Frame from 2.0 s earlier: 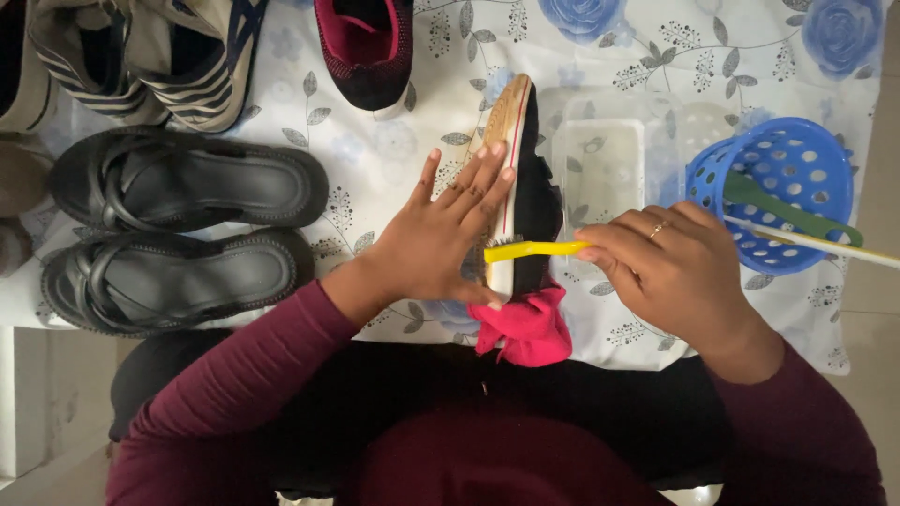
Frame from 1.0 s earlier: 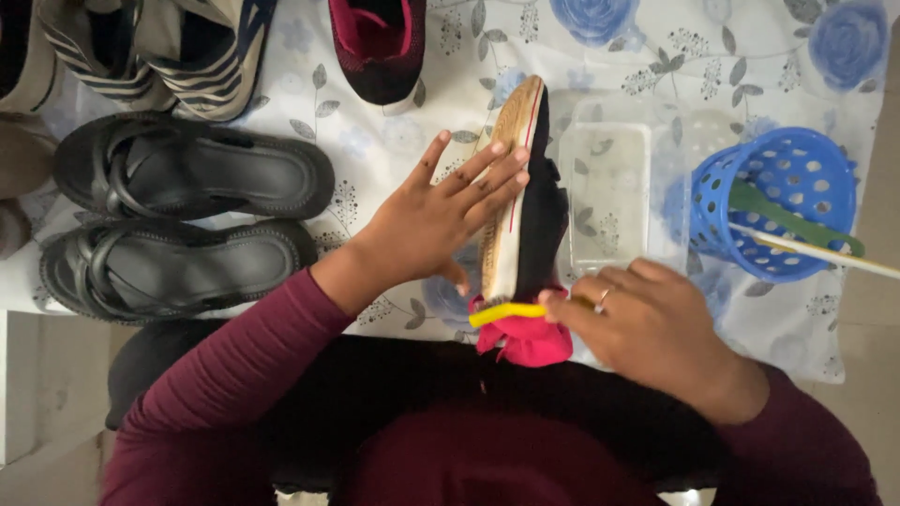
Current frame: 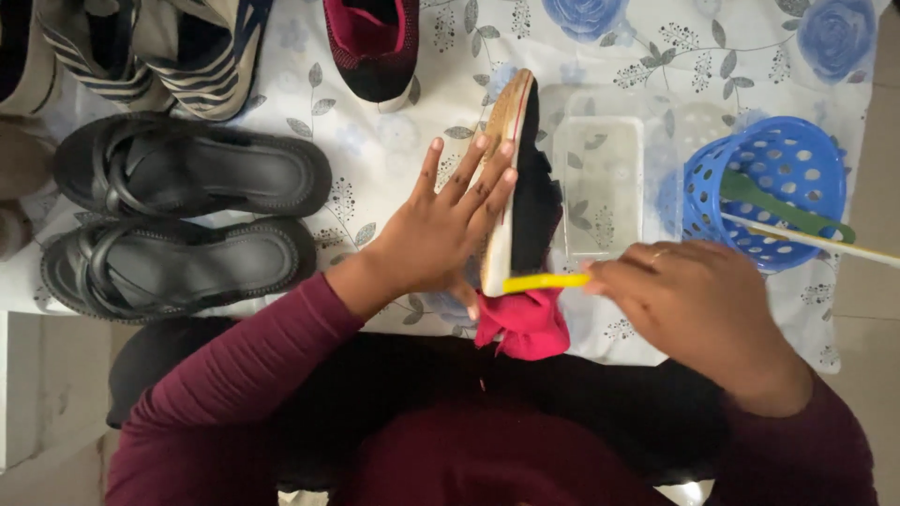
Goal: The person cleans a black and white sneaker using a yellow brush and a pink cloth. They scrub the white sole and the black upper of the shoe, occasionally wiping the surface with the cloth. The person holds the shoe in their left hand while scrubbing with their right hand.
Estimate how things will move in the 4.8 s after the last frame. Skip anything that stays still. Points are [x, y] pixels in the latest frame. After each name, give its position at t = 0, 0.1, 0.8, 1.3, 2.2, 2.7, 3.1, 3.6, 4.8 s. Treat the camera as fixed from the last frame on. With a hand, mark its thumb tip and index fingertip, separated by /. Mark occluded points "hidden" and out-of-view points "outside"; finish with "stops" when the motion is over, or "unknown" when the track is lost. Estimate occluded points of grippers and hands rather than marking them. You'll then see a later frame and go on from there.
yellow toothbrush: [584, 280] [594, 279] [578, 269] [563, 267] [570, 228] [576, 220] [564, 223] stops
left hand: [482, 312]/[514, 171] [505, 334]/[512, 176] [480, 318]/[536, 198] [512, 302]/[506, 171] [523, 302]/[504, 178] [510, 304]/[498, 157] [512, 306]/[502, 157] [520, 309]/[505, 162] [521, 305]/[487, 163]
right hand: [599, 280]/[593, 276] [615, 276]/[602, 276] [586, 264]/[589, 264] [573, 263]/[571, 264] [583, 222]/[578, 225] [585, 224]/[585, 223] [581, 223]/[574, 222] [571, 227]/[575, 228] [588, 220]/[567, 221]

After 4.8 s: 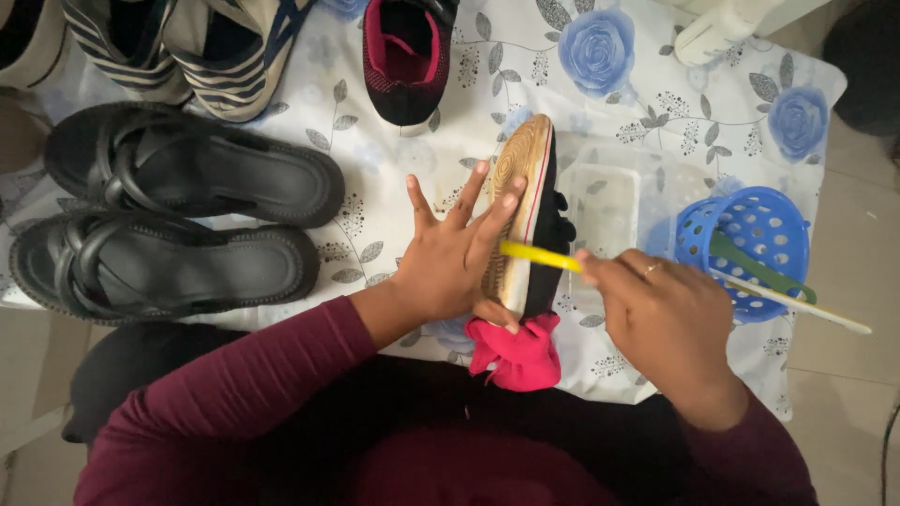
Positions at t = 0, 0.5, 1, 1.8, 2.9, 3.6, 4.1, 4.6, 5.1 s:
yellow toothbrush: [577, 264] [574, 271] [569, 272] [593, 230] [576, 228] [567, 225] [660, 229] [634, 244] [633, 239]
left hand: [524, 337]/[511, 199] [522, 336]/[513, 196] [520, 337]/[514, 197] [521, 334]/[515, 194] [518, 334]/[517, 205] [511, 335]/[516, 207] [515, 335]/[520, 208] [503, 332]/[541, 258] [502, 328]/[541, 265]
right hand: [600, 263]/[580, 261] [592, 274]/[582, 279] [593, 278]/[572, 272] [607, 243]/[600, 245] [602, 197]/[587, 240] [586, 224]/[562, 252] [691, 216]/[663, 223] [673, 265]/[643, 251] [670, 257]/[633, 239]

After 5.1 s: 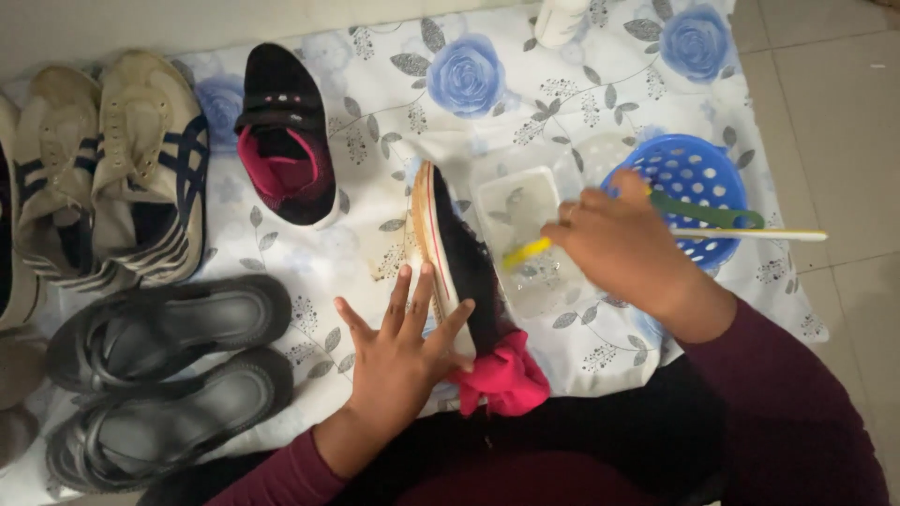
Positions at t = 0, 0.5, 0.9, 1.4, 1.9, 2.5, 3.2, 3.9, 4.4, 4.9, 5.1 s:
yellow toothbrush: [560, 236] [563, 243] [581, 232] [592, 231] [504, 246] [483, 266] [488, 262] [488, 263] [487, 281] [491, 237] [486, 200]
right hand: [601, 239]/[559, 236] [594, 246]/[571, 247] [643, 231]/[576, 223] [609, 232]/[584, 229] [503, 239]/[493, 245] [484, 257]/[483, 267] [479, 261]/[488, 262] [484, 265]/[488, 258] [498, 277]/[487, 281] [487, 241]/[489, 232] [483, 199]/[493, 205]

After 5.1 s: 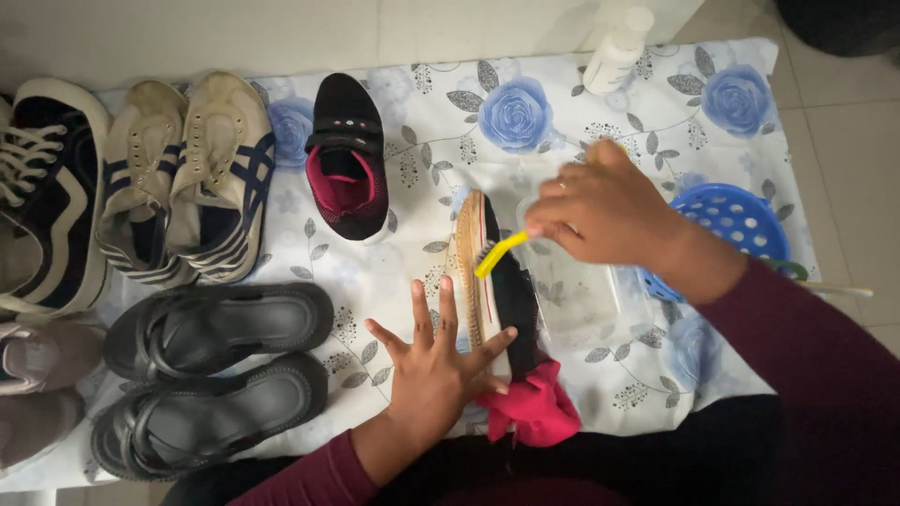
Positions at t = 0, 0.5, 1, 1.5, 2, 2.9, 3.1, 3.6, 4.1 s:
yellow toothbrush: [534, 229] [509, 249] [510, 226] [513, 261] [528, 204] [541, 221] [544, 240] [545, 217] [540, 227]
right hand: [532, 228]/[540, 234] [505, 246]/[531, 255] [511, 221]/[508, 239] [503, 268]/[520, 276] [528, 202]/[526, 219] [531, 228]/[551, 232] [535, 248]/[553, 246] [536, 217]/[558, 228] [523, 229]/[551, 233]

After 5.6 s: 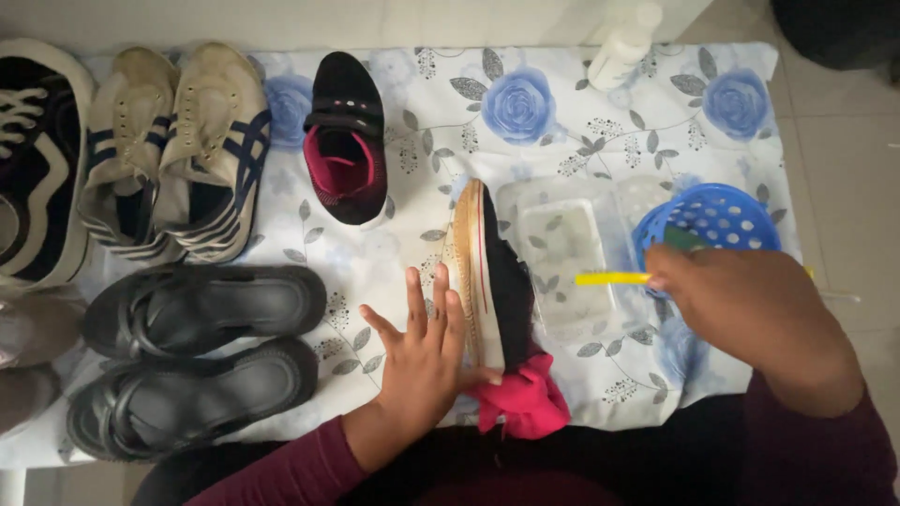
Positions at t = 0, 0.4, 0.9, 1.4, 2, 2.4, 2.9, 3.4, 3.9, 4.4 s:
yellow toothbrush: [654, 278] [625, 282] [636, 290] [636, 266] [515, 258] [513, 248] [513, 255] [508, 258] [511, 275] [516, 272]
left hand: [508, 381]/[451, 295] [510, 383]/[452, 293] [503, 383]/[466, 289] [502, 375]/[487, 324] [507, 377]/[462, 321] [494, 374]/[462, 342] [458, 346]/[464, 338] [510, 378]/[467, 311] [507, 380]/[469, 306] [504, 383]/[467, 305]
right hand: [681, 282]/[676, 290] [666, 294]/[631, 286] [693, 305]/[654, 315] [637, 275]/[623, 271] [513, 261]/[517, 282] [517, 247]/[511, 269] [519, 256]/[526, 284] [510, 256]/[521, 280] [506, 278]/[511, 299] [492, 282]/[505, 293]

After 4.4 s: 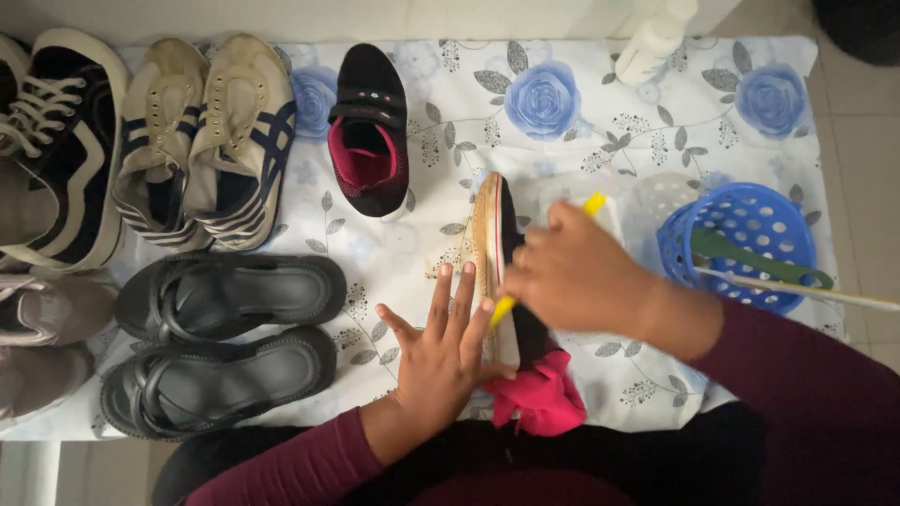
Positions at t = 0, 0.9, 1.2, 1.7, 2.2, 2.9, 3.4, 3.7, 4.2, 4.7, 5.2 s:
yellow toothbrush: [539, 267] [553, 260] [555, 231] [553, 222] [558, 216] [537, 161] [518, 143] [518, 142] [500, 179] [528, 143] [515, 152]
left hand: [522, 378]/[488, 299] [518, 374]/[493, 294] [523, 375]/[494, 306] [513, 370]/[508, 310] [513, 370]/[512, 312] [503, 376]/[503, 313] [506, 370]/[503, 316] [506, 373]/[504, 315] [512, 373]/[506, 314] [499, 353]/[510, 312] [514, 368]/[510, 310]
right hand: [514, 276]/[527, 288] [550, 259]/[546, 276] [560, 220]/[552, 240] [548, 220]/[540, 232] [547, 214]/[546, 225] [550, 163]/[545, 186] [497, 188]/[526, 178] [498, 182]/[538, 171] [478, 212]/[489, 204] [502, 176]/[535, 169] [484, 186]/[521, 187]

